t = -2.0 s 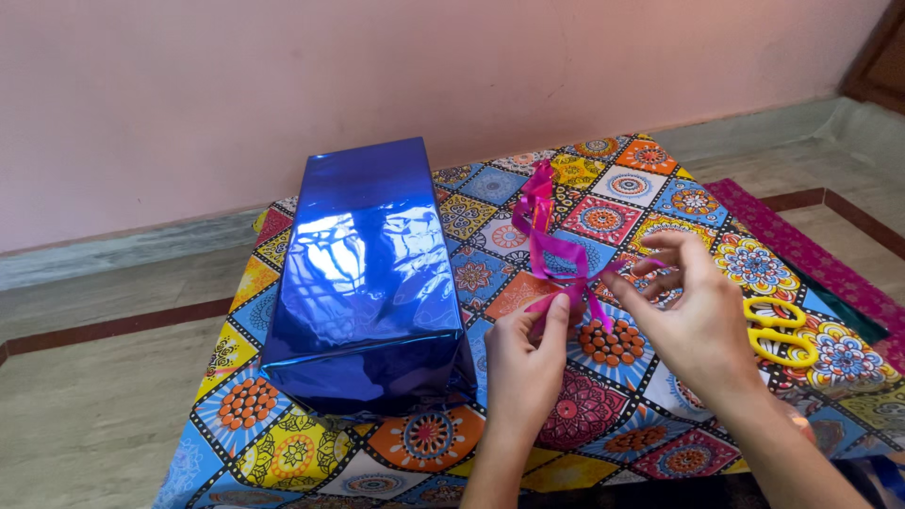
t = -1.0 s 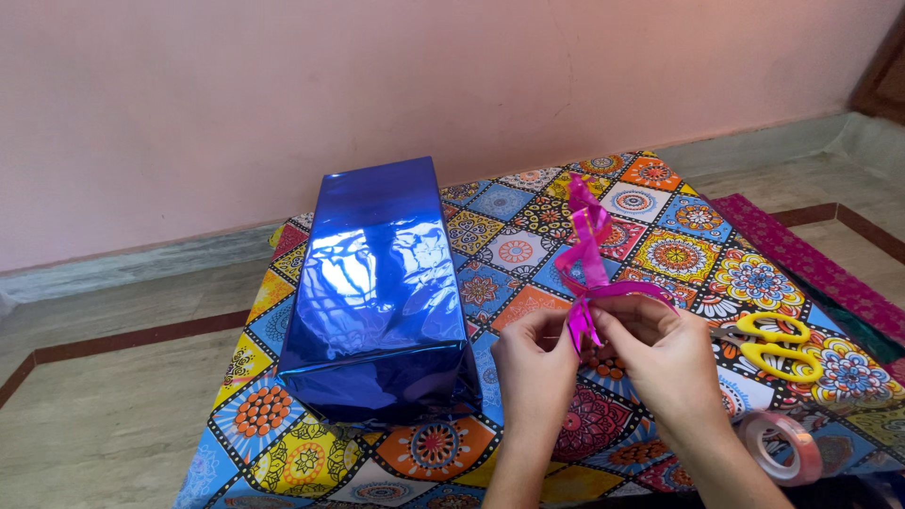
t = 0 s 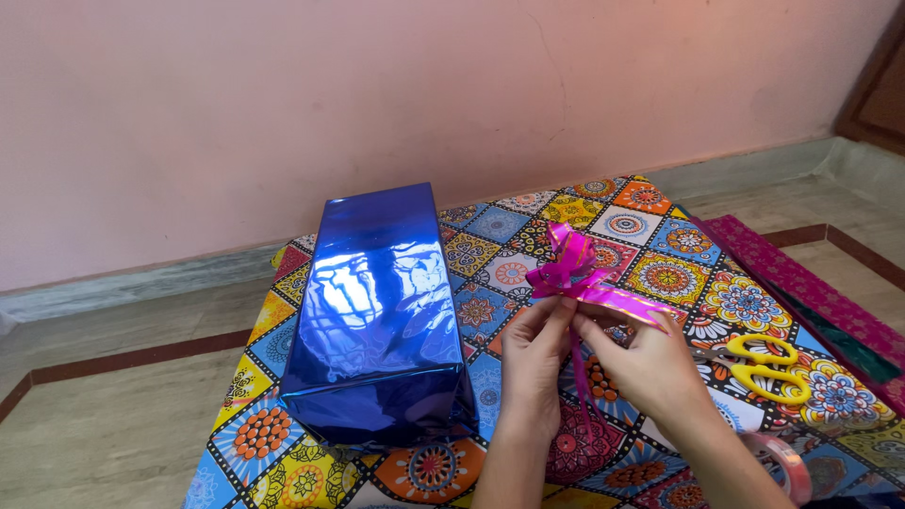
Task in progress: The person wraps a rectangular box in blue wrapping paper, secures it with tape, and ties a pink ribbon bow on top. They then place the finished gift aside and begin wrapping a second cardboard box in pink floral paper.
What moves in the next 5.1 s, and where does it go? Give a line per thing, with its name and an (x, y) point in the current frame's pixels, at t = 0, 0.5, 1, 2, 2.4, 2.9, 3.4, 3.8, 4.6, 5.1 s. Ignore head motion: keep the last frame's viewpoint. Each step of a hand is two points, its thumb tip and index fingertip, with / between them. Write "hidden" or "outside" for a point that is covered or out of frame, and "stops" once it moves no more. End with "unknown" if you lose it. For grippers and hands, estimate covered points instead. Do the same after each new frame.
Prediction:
pink ribbon bow: (570, 276) (545, 270) (558, 276) (568, 283) (566, 276) (565, 281) (574, 288) (567, 286) (550, 289) (562, 291)
left hand: (568, 303)/(573, 296) (548, 295)/(553, 292) (559, 295)/(561, 299) (573, 303)/(576, 303) (565, 294)/(564, 305) (562, 302)/(563, 297) (577, 309)/(567, 287) (570, 311)/(559, 287) (557, 315)/(554, 306) (559, 337)/(563, 340)
right hand: (577, 321)/(575, 307) (571, 365)/(579, 351) (570, 328)/(568, 324) (582, 321)/(590, 302) (573, 331)/(587, 296) (566, 334)/(580, 303) (579, 327)/(597, 305) (570, 336)/(586, 305) (568, 328)/(554, 287) (578, 289)/(578, 261)

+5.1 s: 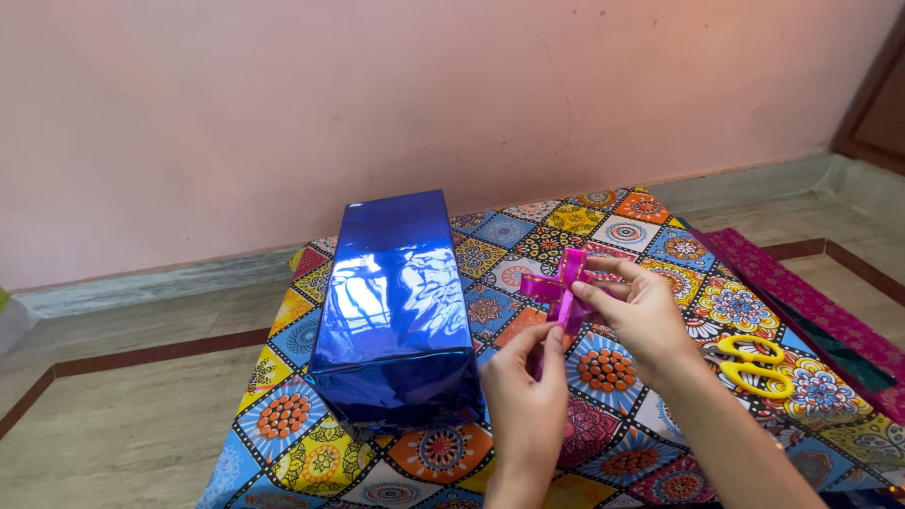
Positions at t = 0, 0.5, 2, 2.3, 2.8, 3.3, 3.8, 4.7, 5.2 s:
pink ribbon bow: (563, 290) (573, 309) stops
roll of clear tape: hidden hidden (762, 430) (788, 419) (726, 390) (663, 349) (646, 346) (653, 347) (651, 354)
left hand: (559, 329)/(563, 333) (575, 344)/(559, 308) (708, 415)/(667, 317) (710, 420)/(670, 324) (694, 390)/(691, 353) (655, 343)/(648, 332) (651, 340)/(634, 330) (671, 361)/(644, 324) (669, 374)/(660, 319)
right hand: (578, 287)/(579, 262) (582, 311)/(580, 287) (722, 406)/(732, 396) (750, 390)/(748, 388) (724, 359)/(699, 347) (671, 346)/(659, 325) (662, 348)/(642, 313) (667, 309)/(664, 293) (691, 321)/(678, 297)

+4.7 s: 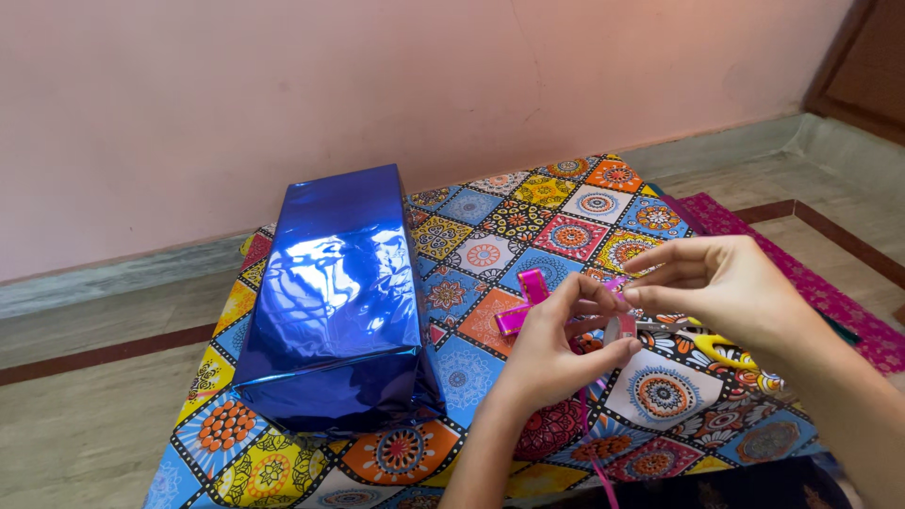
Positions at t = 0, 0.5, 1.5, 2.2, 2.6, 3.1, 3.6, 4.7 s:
yellow-handled scissors: (700, 338) (700, 338) (725, 326) (700, 317) (739, 311) (724, 338) stops
roll of clear tape: (619, 334) (617, 342) (620, 349) (622, 351) (625, 353) (623, 352) (621, 341) (737, 425)
left hand: (637, 348)/(611, 310) (636, 361)/(627, 304) (635, 368)/(621, 296) (639, 372)/(622, 295) (639, 375)/(598, 263) (637, 378)/(604, 269) (600, 344)/(601, 276) (725, 408)/(671, 342)
right hand: (634, 292)/(631, 274) (659, 303)/(647, 278) (734, 341)/(696, 315) (695, 326)/(673, 308) (724, 326)/(720, 298) (622, 331)/(619, 316) (631, 322)/(641, 312) (719, 383)/(703, 379)

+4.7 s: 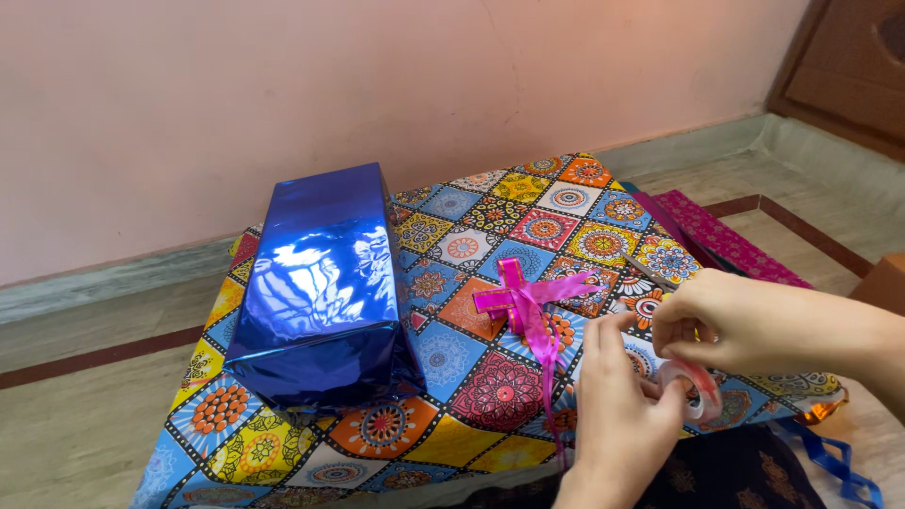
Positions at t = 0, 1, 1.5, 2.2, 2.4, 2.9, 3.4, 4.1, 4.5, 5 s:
pink ribbon bow: (522, 300) (522, 300) (522, 300) (522, 300) (522, 300) (505, 289) (504, 291) (483, 282) (486, 286) (483, 290)
left hand: (679, 379)/(631, 321) (624, 387)/(608, 322) (579, 314)/(584, 307) (540, 293)/(519, 268) (547, 298)/(526, 268) (507, 285)/(493, 258) (519, 297)/(494, 294) (504, 293)/(496, 277) stops
right hand: (676, 358)/(663, 356) (609, 323)/(593, 306) (595, 288)/(588, 291) (595, 296)/(575, 271) (573, 291)/(568, 286) (590, 265)/(591, 262) (543, 284)/(530, 272) (524, 278)/(523, 266) (529, 294)/(526, 282) (521, 294)/(522, 284)

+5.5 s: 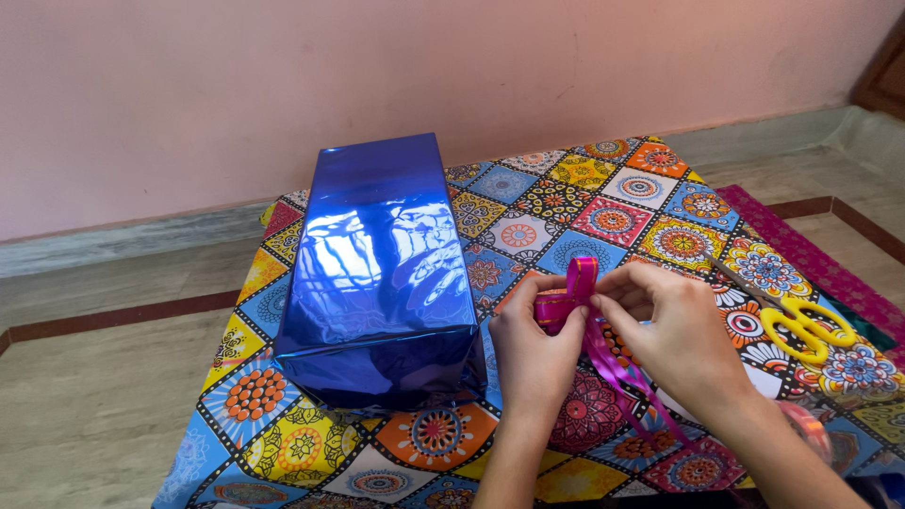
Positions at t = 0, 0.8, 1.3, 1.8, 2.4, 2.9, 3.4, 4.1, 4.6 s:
pink ribbon bow: (577, 298) (573, 298) (569, 294) (577, 296) (573, 294) (571, 296) (568, 295) (589, 285) (617, 251)
left hand: (584, 303)/(569, 287) (573, 299)/(546, 291) (579, 294)/(576, 294) (579, 299)/(574, 300) (584, 299)/(578, 300) (575, 303)/(558, 294) (573, 304)/(554, 291) (570, 290)/(555, 281) (591, 281)/(593, 264)
right hand: (599, 302)/(599, 292) (597, 318)/(596, 284) (605, 329)/(622, 246) (612, 316)/(619, 245) (596, 305)/(600, 293) (591, 308)/(603, 290) (589, 334)/(589, 306) (619, 303)/(628, 259) (635, 273)/(679, 209)

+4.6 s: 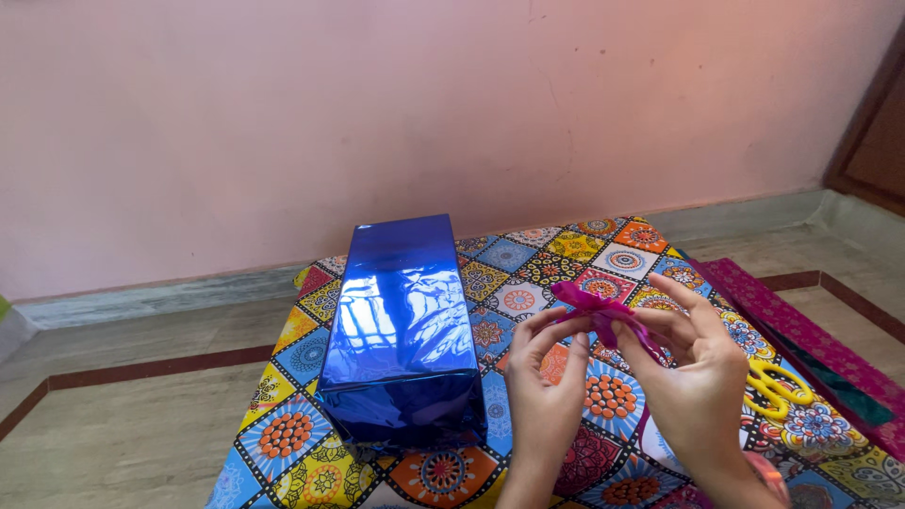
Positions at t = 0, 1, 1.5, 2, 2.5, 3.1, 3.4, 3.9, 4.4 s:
pink ribbon bow: (604, 311) (475, 243) (387, 226) (404, 241) (399, 248) (405, 260) (398, 264) stops
box wrapped in shiny blue paper: (400, 331) (400, 331) (400, 331) (400, 331) (400, 331) (416, 316) (408, 314) (406, 311) (407, 324)
left hand: (585, 336)/(587, 322) (463, 260)/(475, 252) (355, 213)/(362, 217) (392, 241)/(373, 236) (393, 246)/(371, 243) (394, 252)/(347, 252) (388, 252)/(395, 257) (387, 256)/(366, 255) (332, 295)/(368, 283)
right hand: (622, 330)/(656, 278) (501, 241)/(487, 244) (403, 223)/(400, 225) (409, 240)/(418, 236) (404, 242)/(415, 242) (408, 253)/(468, 206) (400, 254)/(419, 267) (405, 246)/(413, 255) (483, 272)/(462, 277)

